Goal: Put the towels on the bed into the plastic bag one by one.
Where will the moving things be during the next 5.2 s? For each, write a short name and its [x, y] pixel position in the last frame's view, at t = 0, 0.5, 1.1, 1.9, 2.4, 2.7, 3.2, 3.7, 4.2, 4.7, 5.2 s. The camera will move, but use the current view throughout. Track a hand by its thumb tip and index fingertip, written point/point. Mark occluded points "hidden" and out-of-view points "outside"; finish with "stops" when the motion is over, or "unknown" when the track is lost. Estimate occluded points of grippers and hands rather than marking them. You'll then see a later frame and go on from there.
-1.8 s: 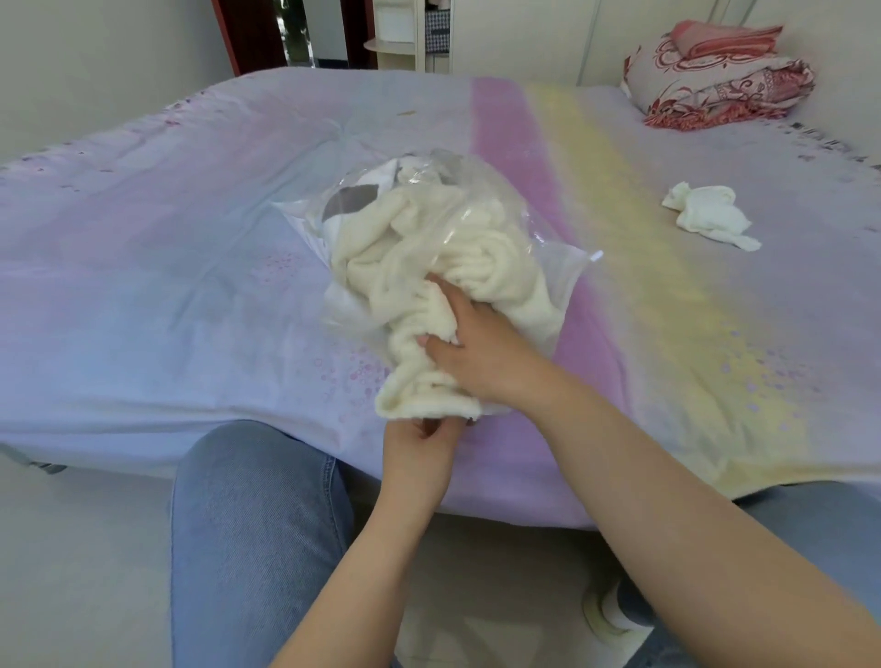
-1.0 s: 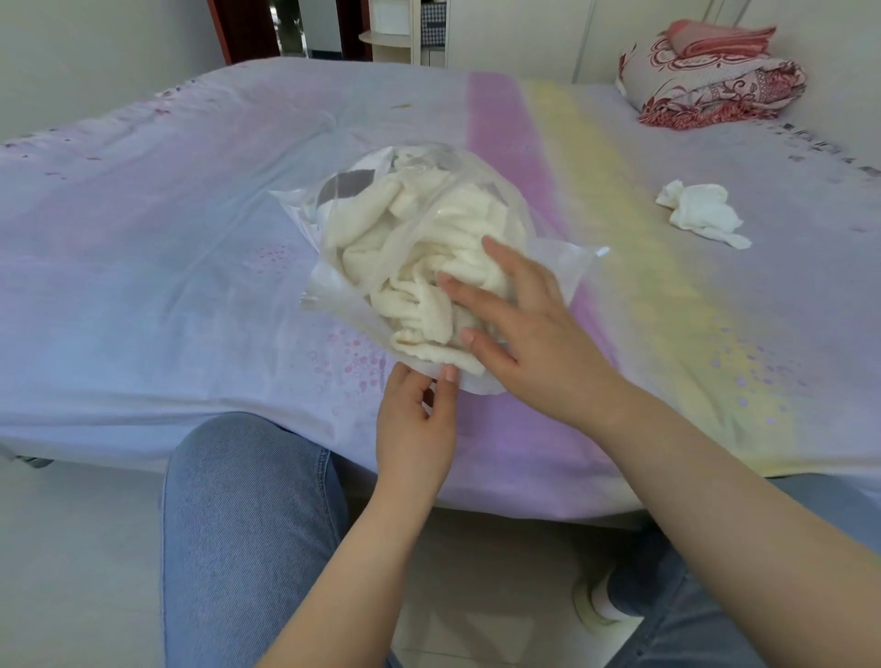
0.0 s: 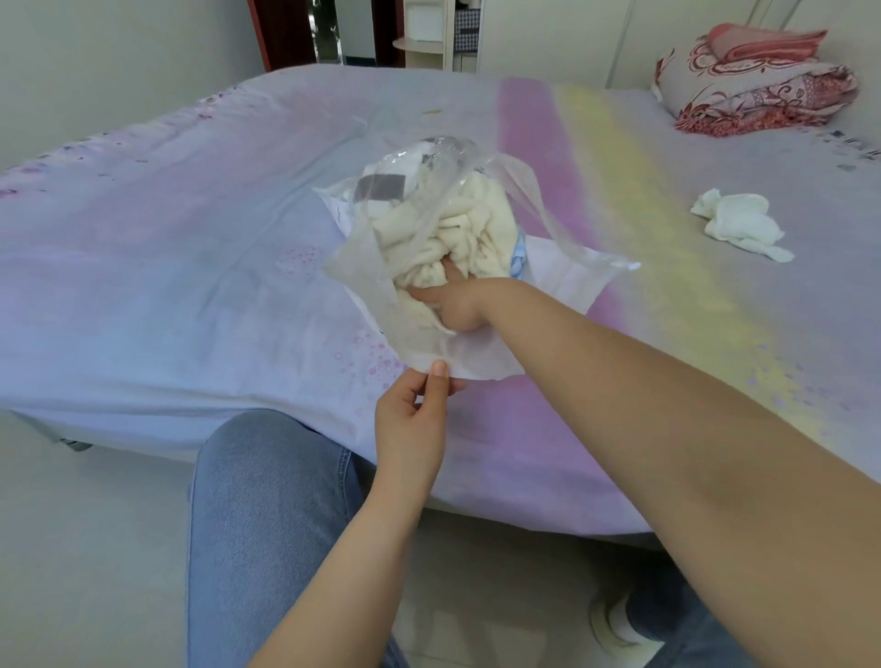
clear plastic zip bag: [452, 255] [503, 234] [510, 212] [512, 208] [501, 232] [508, 238] [504, 259] [490, 274] [468, 273] [465, 273] [450, 283]
large cream towel: [443, 241] [485, 238] stops
small white towel: [742, 223] [742, 223] [742, 223] [733, 234] [690, 293] [689, 301] [644, 350] [527, 355] [452, 332] [453, 337] [447, 370]
left hand: [437, 361]/[460, 387] [565, 335]/[567, 342] [605, 327]/[595, 325] [608, 318]/[607, 310] [563, 355]/[565, 331] [566, 354]/[572, 332] [545, 382]/[551, 375] [498, 407]/[513, 431] [457, 420]/[455, 452] [453, 404]/[466, 426] [453, 394]/[481, 390]
right hand: [427, 304]/[429, 270] [672, 327]/[648, 304] [708, 277]/[705, 268] [707, 278]/[697, 265] [669, 294]/[697, 271] [646, 325]/[652, 340] [628, 346]/[656, 330] [519, 383]/[499, 341] [463, 321]/[467, 319] [469, 334]/[457, 333] [517, 232]/[557, 148]

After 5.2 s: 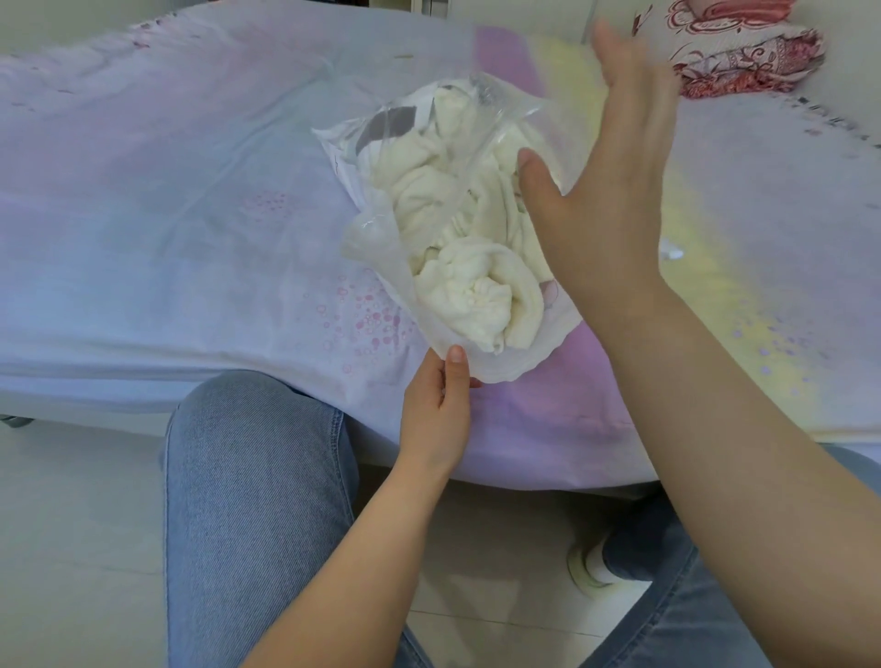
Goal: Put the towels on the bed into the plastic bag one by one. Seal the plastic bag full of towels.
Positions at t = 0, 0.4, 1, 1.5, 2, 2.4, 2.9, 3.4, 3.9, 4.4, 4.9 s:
clear plastic zip bag: [454, 220] [463, 224] [450, 230] [441, 244] [443, 243] [453, 245] [465, 252] [455, 245] [462, 241] [466, 240] [463, 247]
small white towel: [478, 292] [478, 292] [478, 292] [478, 292] [478, 292] [478, 292] [478, 292] [478, 292] [424, 313] [428, 323] [438, 330]
left hand: [458, 343]/[487, 339] [436, 332]/[466, 327] [418, 302]/[439, 317] [445, 322]/[406, 316] [564, 360]/[576, 426] [570, 368]/[574, 418] [532, 355]/[531, 389] [486, 335]/[481, 377] [474, 357]/[438, 338] [496, 372]/[464, 369] [503, 389]/[484, 407]
right hand: [539, 155]/[589, 53] [488, 279]/[469, 255] [581, 320]/[587, 301] [553, 360]/[550, 379] [557, 366]/[560, 398] [567, 362]/[559, 390] [592, 357]/[608, 390] [628, 329]/[566, 365] [530, 346]/[514, 351] [534, 348]/[509, 366] [516, 335]/[504, 375]

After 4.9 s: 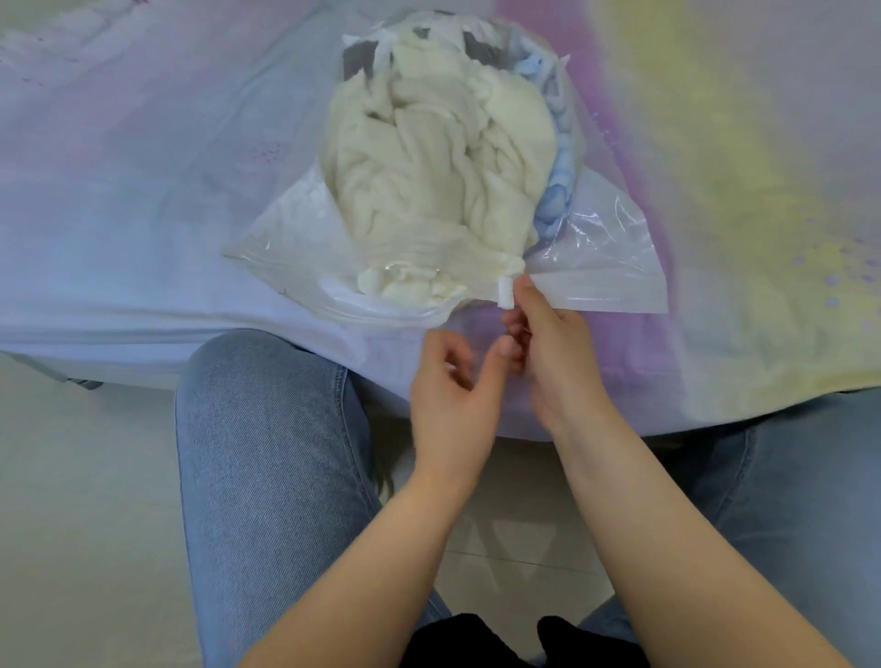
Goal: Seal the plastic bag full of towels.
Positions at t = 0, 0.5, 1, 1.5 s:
clear plastic zip bag: [447, 179] [455, 182] [459, 179] [475, 177]
left hand: [500, 338]/[480, 358] [517, 288]/[527, 334] [387, 281]/[378, 324] [443, 292]/[463, 336]
right hand: [516, 277]/[501, 322] [527, 293]/[529, 337] [575, 284]/[586, 318] [443, 292]/[432, 331]

